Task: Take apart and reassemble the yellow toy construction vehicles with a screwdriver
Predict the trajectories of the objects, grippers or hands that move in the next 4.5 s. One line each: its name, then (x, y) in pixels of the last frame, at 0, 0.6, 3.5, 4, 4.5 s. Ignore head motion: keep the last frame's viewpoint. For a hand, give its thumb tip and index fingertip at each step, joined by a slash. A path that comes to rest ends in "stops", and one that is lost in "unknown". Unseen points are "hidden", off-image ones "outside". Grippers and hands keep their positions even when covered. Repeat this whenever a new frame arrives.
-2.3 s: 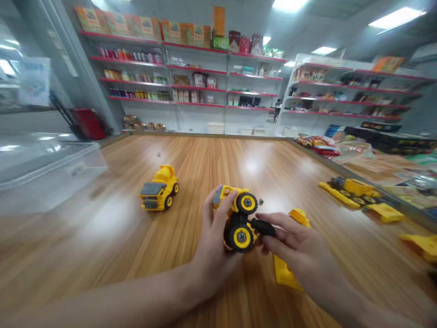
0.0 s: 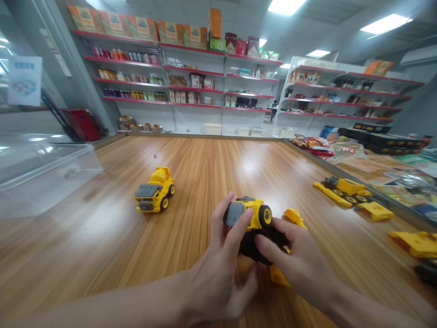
yellow toy truck with gray cab roof and black chassis: (250, 230) (248, 233) (247, 279) (247, 270) (245, 269)
left hand: (249, 267)/(250, 213) (241, 235)/(238, 211) (243, 299)/(247, 264) (242, 288)/(245, 255) (242, 289)/(244, 253)
right hand: (254, 236)/(251, 233) (253, 257)/(254, 223) unknown

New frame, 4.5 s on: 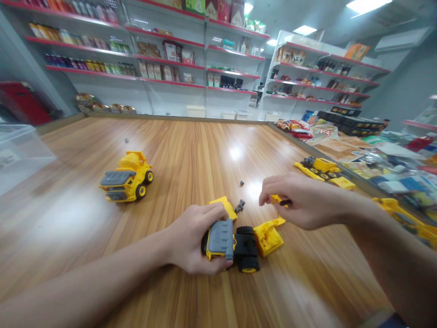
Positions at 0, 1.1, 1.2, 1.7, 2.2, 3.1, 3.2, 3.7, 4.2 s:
yellow toy truck with gray cab roof and black chassis: (231, 245) (228, 235) (228, 236) (229, 239) (227, 256) stops
small black screwdriver: hidden (271, 223) (271, 224) (277, 211) (270, 208) (269, 209) (268, 207) (261, 224) (264, 224)
yellow truck deck plate with two holes: (225, 208) (225, 208) (225, 208) (225, 208) (223, 207) (219, 192) (217, 192) (226, 216) (233, 212)
yellow excavator swivel base: (268, 238) (245, 230) (245, 230) (253, 221) (252, 215) (253, 215) (253, 214) (257, 214) (263, 215)
left hand: (227, 263)/(229, 231) (227, 250)/(227, 225) (228, 250)/(226, 226) (225, 252)/(227, 230) (209, 199)/(220, 202) (212, 195)/(217, 193) (208, 189)/(212, 189) (215, 206)/(222, 202) (215, 215)/(225, 188)

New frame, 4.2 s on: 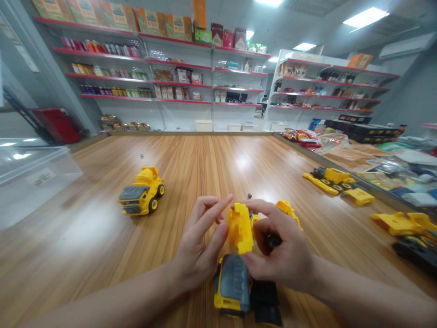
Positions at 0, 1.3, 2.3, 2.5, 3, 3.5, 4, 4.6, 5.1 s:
yellow toy truck with gray cab roof and black chassis: (244, 290) (230, 255) (243, 248) (240, 239) (228, 217) stops
small black screwdriver: (272, 241) (270, 243) (269, 205) (269, 207) (276, 200) (272, 217) (275, 208) (270, 215) (262, 216)
yellow truck deck plate with two holes: (240, 229) (246, 249) (254, 234) (253, 225) (248, 202) (251, 200) (252, 204) (250, 202) hidden
small gray screw: hidden hidden (250, 213) (250, 213) (247, 213) (244, 214) (241, 211) (241, 212) hidden
left hand: (223, 231)/(232, 204) (212, 272)/(240, 257) (243, 277)/(250, 256) (244, 251)/(245, 231) (217, 200)/(235, 209) (220, 200)/(241, 212) stops
right hand: (242, 251)/(243, 207) (251, 270)/(241, 236) (262, 209)/(257, 211) (262, 211)/(259, 212) (262, 201)/(260, 203) (250, 214)/(248, 214) (266, 203)/(259, 201) (261, 217)/(257, 213) (256, 217)/(246, 207)

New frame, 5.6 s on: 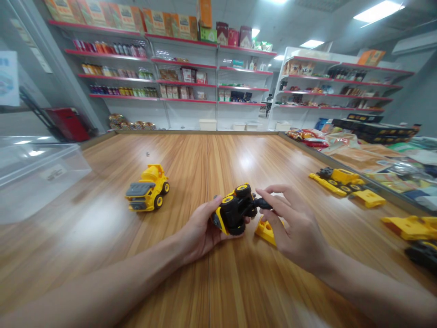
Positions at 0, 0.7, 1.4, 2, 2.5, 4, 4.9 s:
yellow toy truck with gray cab roof and black chassis: (234, 210) (230, 207) (229, 205) (232, 202) (229, 200) (229, 233) (233, 230)
small black screwdriver: (262, 204) (262, 198) (257, 198) (259, 191) (258, 190) (304, 238) (294, 220)
yellow truck deck plate with two holes: hidden (234, 186) (231, 185) (233, 185) (230, 183) (242, 235) (245, 230)
left hand: (223, 198)/(242, 202) (232, 210)/(230, 198) (234, 212)/(227, 198) (237, 217)/(226, 198) (237, 216)/(225, 196) (216, 249)/(232, 217) (223, 249)/(235, 210)
right hand: (267, 210)/(256, 194) (266, 203)/(261, 193) (265, 203)/(259, 193) (264, 194)/(258, 186) (260, 193)/(254, 189) (275, 234)/(274, 216) (274, 219)/(283, 225)

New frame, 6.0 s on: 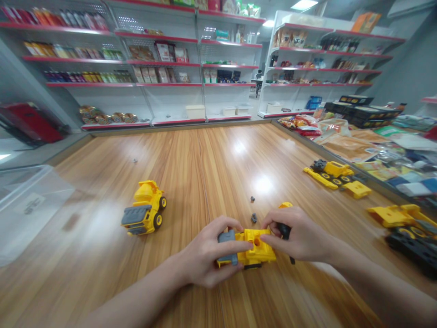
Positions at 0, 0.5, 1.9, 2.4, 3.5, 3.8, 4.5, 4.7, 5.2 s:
small black screwdriver: (285, 234) (284, 240) (279, 222) (283, 237) (264, 241) (259, 239) (256, 237) (258, 235) (260, 238)
yellow excavator swivel base: (259, 245) (257, 251) (255, 248) (255, 249) (255, 252) stops
small gray screw: (254, 219) (254, 219) hidden (252, 246) stops
right hand: (265, 237)/(266, 236) (262, 244)/(262, 241) (259, 219)/(257, 221) (263, 234)/(254, 235) (265, 246)/(249, 238) (266, 245)/(251, 230) (269, 239)/(254, 228) (272, 236)/(256, 227) (272, 242)/(262, 233)

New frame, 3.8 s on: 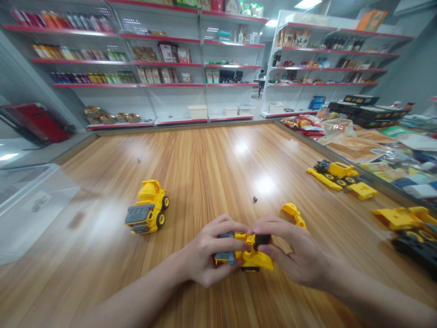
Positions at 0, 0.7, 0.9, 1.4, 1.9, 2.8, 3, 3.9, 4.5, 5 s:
left hand: (239, 263)/(254, 253) (239, 264)/(255, 253) (239, 264)/(256, 253) (237, 266)/(254, 245) stops
right hand: (268, 246)/(254, 231) (272, 239)/(257, 229) (274, 237)/(259, 227) (275, 243)/(265, 234) (277, 241)/(264, 235) (271, 247)/(261, 234) (273, 245)/(261, 235) (273, 245)/(260, 237) (274, 249)/(259, 240) (270, 254)/(256, 240)

